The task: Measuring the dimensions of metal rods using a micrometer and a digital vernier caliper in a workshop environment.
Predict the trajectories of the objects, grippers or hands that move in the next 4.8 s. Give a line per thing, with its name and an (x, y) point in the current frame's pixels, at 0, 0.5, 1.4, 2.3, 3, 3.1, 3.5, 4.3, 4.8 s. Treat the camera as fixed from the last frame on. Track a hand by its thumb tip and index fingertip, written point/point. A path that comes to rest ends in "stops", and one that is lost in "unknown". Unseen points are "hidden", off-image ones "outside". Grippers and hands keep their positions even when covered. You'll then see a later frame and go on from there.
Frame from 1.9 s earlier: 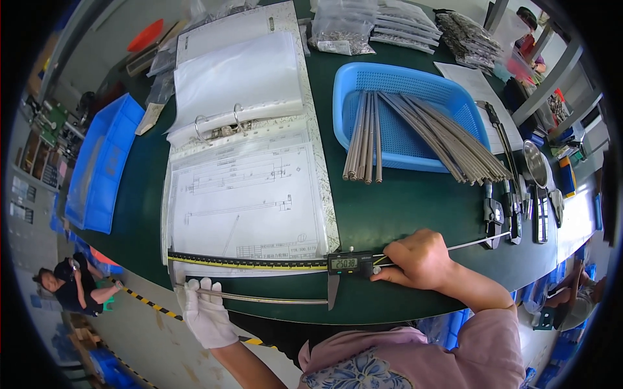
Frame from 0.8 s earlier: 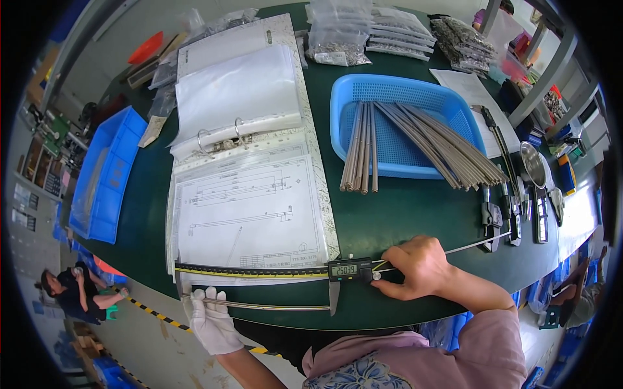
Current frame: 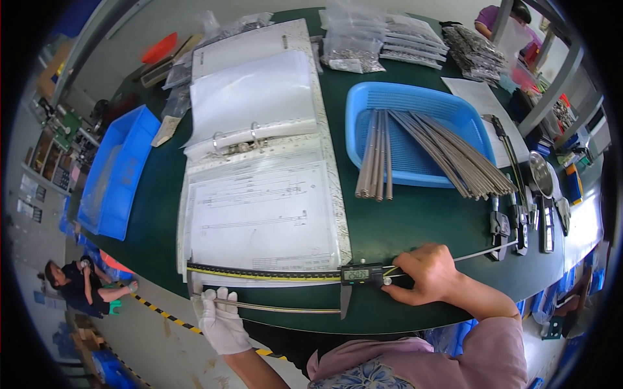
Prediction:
large digital vernier caliper: (305, 276) (309, 274) (309, 274) (312, 272) (330, 242) (332, 239) (348, 251) (325, 269) (323, 272)
thin metal rod: (267, 308) (272, 305) (272, 305) (273, 301) (286, 303) (289, 300) (289, 293) (284, 300) (280, 294)
left hand: (202, 296)/(197, 283) (209, 295)/(202, 283) (209, 295)/(203, 283) (216, 292)/(214, 282) (237, 287)/(234, 273) (243, 284)/(240, 271) (239, 283)/(236, 270) (222, 287)/(216, 274) (225, 288)/(211, 274)
right hand: (391, 287)/(408, 270) (394, 284)/(409, 267) (394, 284)/(408, 266) (394, 289)/(406, 270) (421, 277)/(432, 260) (421, 276)/(432, 258) (430, 281)/(439, 265) (411, 284)/(419, 266) (402, 290)/(414, 268)

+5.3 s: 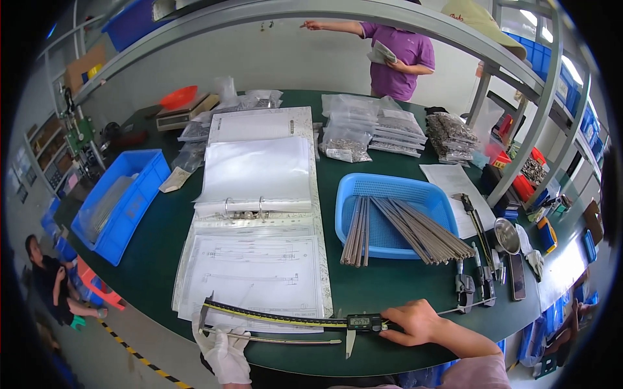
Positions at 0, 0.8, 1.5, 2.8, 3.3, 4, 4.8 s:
large digital vernier caliper: (307, 322) (316, 302) (315, 309) (319, 274) (293, 299) (291, 295) (315, 296)
thin metal rod: (271, 340) (269, 332) (271, 338) (282, 342) (302, 317) (303, 286) (283, 331)
left hand: (220, 329)/(196, 315) (225, 327)/(206, 315) (227, 329)/(215, 316) (321, 365)/(318, 357) (356, 337)/(358, 325) (285, 300)/(298, 288) (255, 321)/(258, 312)
right hand: (384, 335)/(386, 319) (387, 323)/(397, 307) (381, 330)/(400, 310) (387, 315)/(403, 302) (374, 340)/(377, 329) (379, 334)/(378, 322) (401, 321)/(402, 305)

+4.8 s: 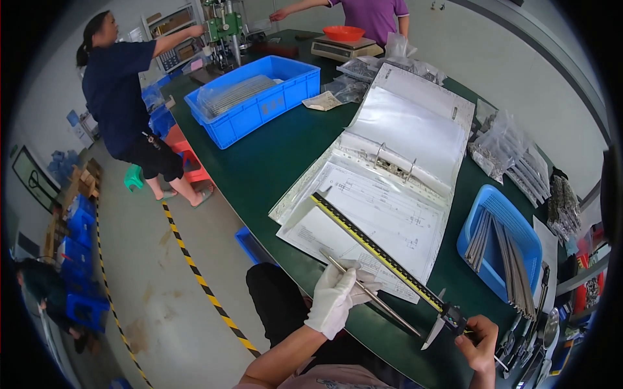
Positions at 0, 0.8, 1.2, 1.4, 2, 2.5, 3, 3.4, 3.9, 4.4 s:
large digital vernier caliper: (408, 277) (409, 287) (410, 296) (411, 297) (411, 300) (397, 303) (395, 304) (393, 304) (386, 308) (376, 303)
thin metal rod: (369, 294) (362, 297) (365, 298) (366, 298) (365, 303) (357, 307) (355, 309) (347, 309) (343, 314) (334, 308)
left hand: (352, 270)/(357, 264) (341, 271)/(339, 265) (344, 272)/(343, 265) (342, 271)/(341, 264) (336, 270)/(339, 262) (325, 267)/(328, 259) (321, 268)/(324, 258) (312, 268)/(318, 255) (303, 275)/(299, 255) (307, 286)/(303, 263)
right hand: (458, 342)/(466, 328) (453, 345)/(464, 334) (453, 348)/(465, 339) (454, 349)/(466, 340) (454, 351)/(465, 341) (445, 352)/(459, 341) (440, 352)/(458, 342) (439, 350)/(455, 344) (433, 352)/(452, 347) (426, 346)/(446, 339)

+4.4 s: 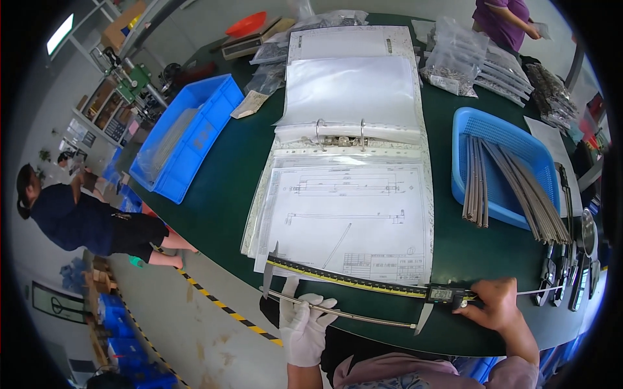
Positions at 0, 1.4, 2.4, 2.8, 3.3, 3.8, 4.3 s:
large digital vernier caliper: (386, 287) (384, 287) (379, 287) (381, 288) (381, 288) (383, 286) (397, 257)
right hand: (456, 313)/(477, 297) (453, 307)/(475, 295) (455, 308)/(471, 291) (460, 307)/(469, 287) (462, 307)/(465, 284) (459, 306)/(466, 284) (465, 290)/(473, 269)

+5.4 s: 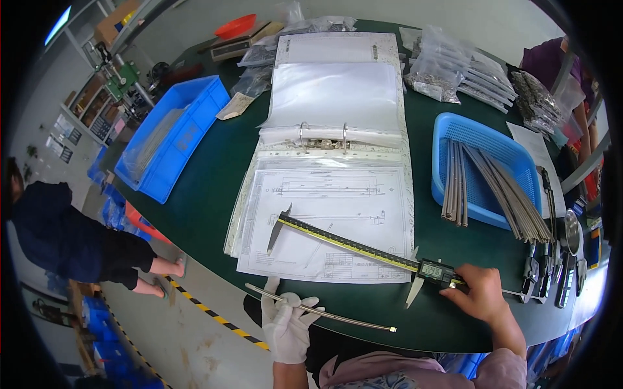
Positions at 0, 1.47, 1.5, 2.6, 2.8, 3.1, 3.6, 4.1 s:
large digital vernier caliper: (382, 255) (373, 276) (374, 276) (357, 283) (354, 279) (354, 278) (364, 280) (372, 278)
thin metal rod: (318, 312) (321, 311) (321, 311) (308, 316) (339, 320) (350, 325) (317, 317) (321, 313)
left hand: (286, 301)/(273, 280) (292, 302)/(272, 280) (292, 302)/(273, 280) (276, 301)/(262, 282) (275, 298)/(261, 279) (272, 299)/(254, 276) (282, 304)/(264, 280) (289, 303)/(270, 280)
right hand: (444, 296)/(461, 283) (442, 306)/(446, 285) (443, 306)/(447, 286) (423, 307)/(434, 291) (421, 304)/(432, 289) (418, 305)/(430, 290) (434, 306)/(447, 290) (438, 307)/(451, 291)

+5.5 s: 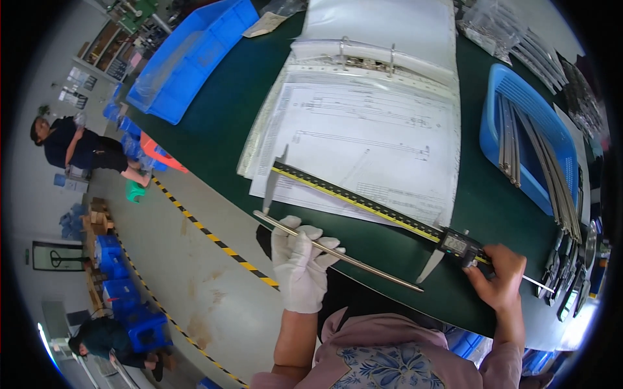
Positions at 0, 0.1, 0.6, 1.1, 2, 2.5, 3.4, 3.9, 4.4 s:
right hand: (469, 267)/(487, 254) (467, 267)/(485, 253) (461, 271)/(482, 257) (460, 272)/(481, 257) (458, 270)/(479, 264) (456, 269)/(480, 265) (457, 272)/(478, 263) stops

